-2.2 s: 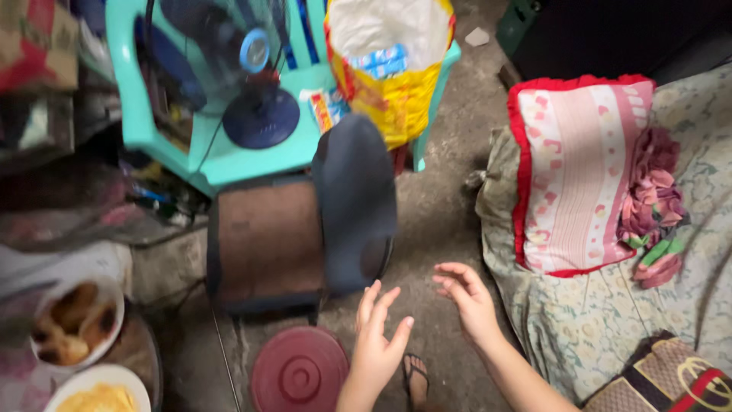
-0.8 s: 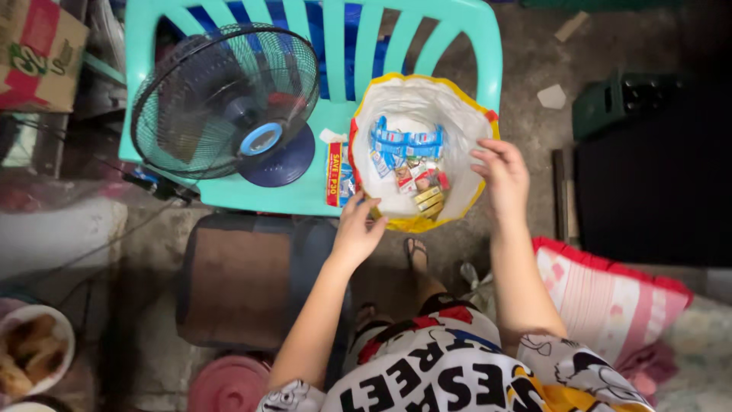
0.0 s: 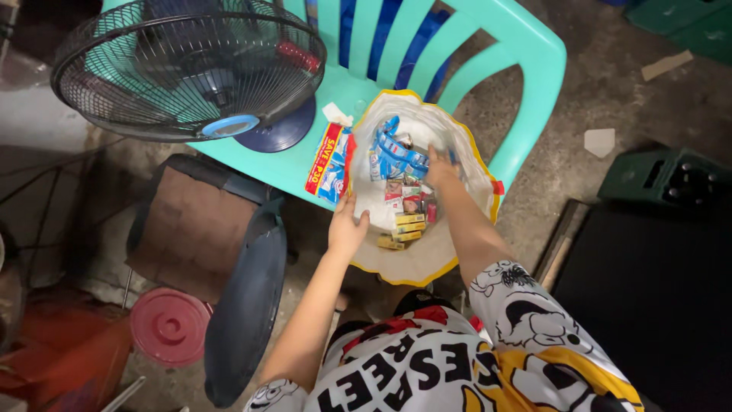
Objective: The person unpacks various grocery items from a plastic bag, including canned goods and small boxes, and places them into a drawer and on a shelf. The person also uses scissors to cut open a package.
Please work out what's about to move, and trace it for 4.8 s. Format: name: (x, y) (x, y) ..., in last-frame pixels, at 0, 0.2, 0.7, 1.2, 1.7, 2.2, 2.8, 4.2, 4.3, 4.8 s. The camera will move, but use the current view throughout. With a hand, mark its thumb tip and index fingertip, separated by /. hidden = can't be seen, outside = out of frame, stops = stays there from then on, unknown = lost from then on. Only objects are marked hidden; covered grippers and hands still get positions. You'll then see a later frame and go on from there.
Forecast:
blue milk sachet strip: (397, 153) (400, 156) (441, 153) (452, 171) (488, 157) (426, 171) (419, 158) (227, 264) (203, 297) outside
left hand: (367, 213)/(353, 193) (366, 212)/(350, 194) (376, 213)/(358, 190) (413, 199)/(400, 163) (439, 172)/(443, 158) (419, 179)/(419, 145) (412, 185)/(412, 133) outside outside outside
right hand: (424, 178)/(431, 141) (428, 180)/(428, 173) (483, 162)/(479, 158) (491, 190)/(486, 182) (569, 203)/(549, 180) (488, 183)/(491, 162) (454, 201)/(451, 164) (154, 385)/(111, 378) outside outside

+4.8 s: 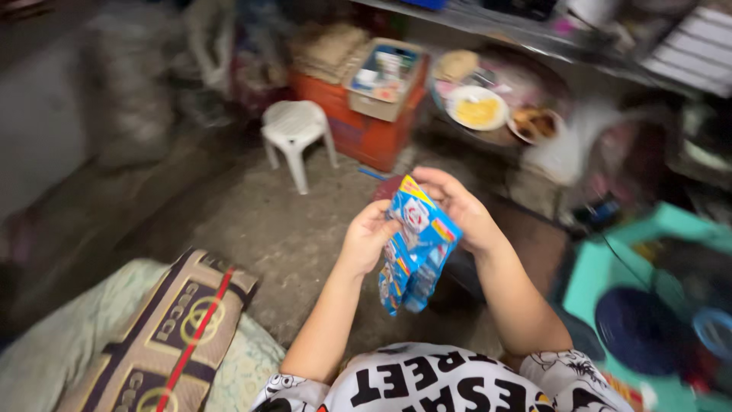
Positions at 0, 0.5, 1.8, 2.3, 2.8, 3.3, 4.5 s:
blue milk sachet strip: (415, 243) (296, 223) (182, 246) (46, 249) outside outside (95, 71)
left hand: (400, 224)/(401, 208) (269, 215)/(270, 209) (112, 258)/(99, 266) outside outside outside (51, 51)/outside
right hand: (455, 211)/(416, 174) (291, 181)/(291, 175) (205, 229)/(188, 217) (112, 250)/(87, 238) (47, 251)/(36, 240) (29, 191)/(33, 196) (99, 128)/(86, 103)

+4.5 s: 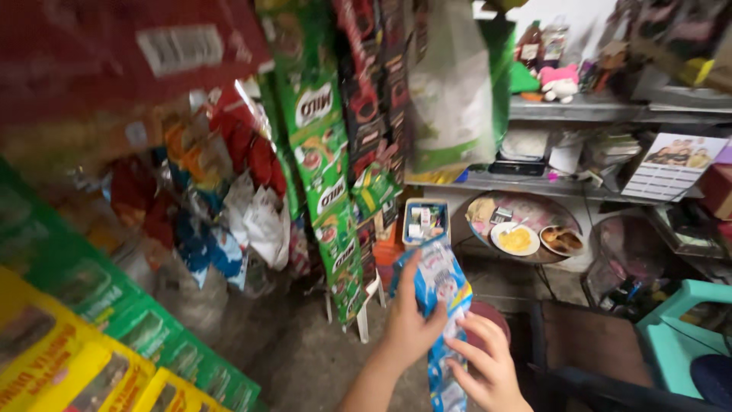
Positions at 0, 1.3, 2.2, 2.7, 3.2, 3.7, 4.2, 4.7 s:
blue milk sachet strip: (440, 303) (519, 85) (410, 66) (416, 67) (397, 41) (397, 41) (397, 41) hidden
left hand: (441, 303)/(414, 253) (480, 110)/(506, 92) (398, 124)/(409, 107) (396, 138)/(407, 123) (396, 189)/(403, 179) (410, 283)/(411, 264) (440, 378)/(441, 360) outside
right hand: (450, 362)/(451, 342) (490, 20)/(561, 10) (408, 57)/(428, 27) outside (383, 139)/(413, 102) (418, 260)/(437, 233) (463, 355)/(466, 329) outside/(562, 404)

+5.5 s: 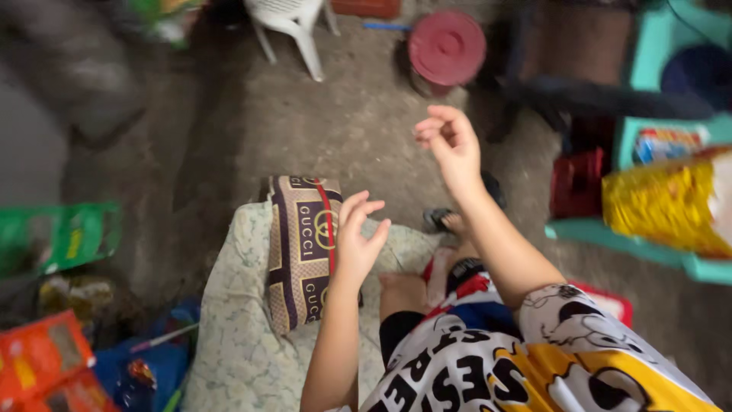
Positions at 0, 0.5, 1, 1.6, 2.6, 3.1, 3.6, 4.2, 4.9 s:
left hand: (388, 222)/(380, 205) (395, 197)/(389, 191) (496, 164)/(486, 149) (593, 97)/(588, 71) (708, 32)/(707, 7) (621, 72)/(616, 52) (526, 89)/(520, 69) outside outside
right hand: (431, 131)/(433, 108) (368, 174)/(350, 171) (515, 83)/(502, 82) (612, 37)/(602, 34) outside (618, 24)/(607, 24) (540, 42)/(528, 42) outside outside

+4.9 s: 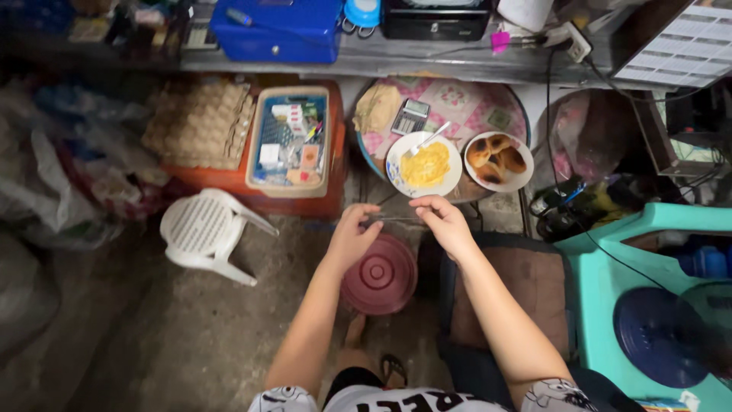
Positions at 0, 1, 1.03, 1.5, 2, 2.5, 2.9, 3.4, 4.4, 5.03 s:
black-handled scissors: (357, 29) (357, 29) (357, 29) (357, 50) (359, 53) (369, 74) (372, 96) (359, 182) outside outside
left hand: (379, 226)/(376, 210) (331, 71)/(321, 34) (331, 71)/(321, 34) (335, 70)/(319, 35) (343, 57)/(333, 38) (362, 63)/(360, 51) (359, 80)/(350, 67) (341, 162)/(357, 165) outside outside
right hand: (419, 211)/(412, 205) (343, 50)/(348, 25) (343, 50)/(350, 27) (360, 63)/(356, 57) (356, 77)/(357, 65) (365, 96)/(373, 90) (377, 113)/(381, 116) (389, 193)/(381, 198) outside outside

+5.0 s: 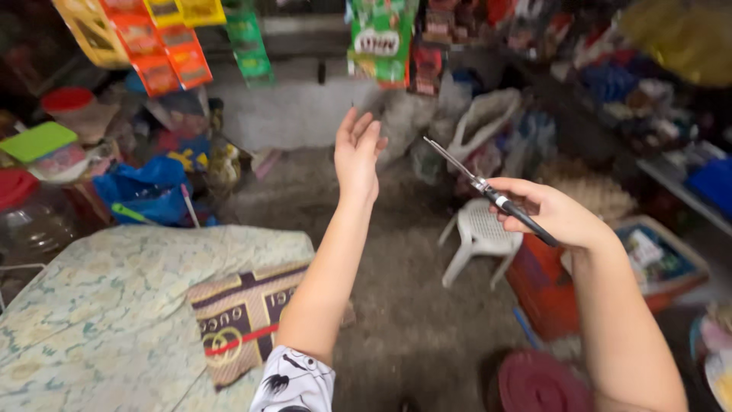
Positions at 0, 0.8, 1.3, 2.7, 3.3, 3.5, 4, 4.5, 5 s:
black-handled scissors: (489, 191) (459, 114) (437, 106) (339, 185) (294, 277) (259, 305) (182, 350) (138, 320) (107, 293)
green Milo sachet strip: (381, 40) (374, 5) (376, 5) (363, 12) (363, 12) hidden hidden hidden hidden
small green wrapper scrap: hidden (356, 87) (355, 98) (356, 185) (294, 248) (251, 263) (176, 270) (156, 235) hidden
left hand: (374, 128)/(358, 113) (355, 88)/(349, 81) (352, 97)/(347, 94) (349, 185)/(349, 176) (292, 246)/(291, 248) (252, 269)/(249, 269) (168, 320)/(168, 315) (133, 307)/(133, 301) (101, 283)/(101, 279)
right hand: (504, 230)/(485, 189) (483, 134)/(455, 107) (456, 137)/(433, 103) (375, 206)/(359, 194) (309, 246)/(304, 242) (270, 259)/(266, 254) (194, 272)/(193, 265) (165, 239)/(167, 235) (117, 260)/(111, 263)

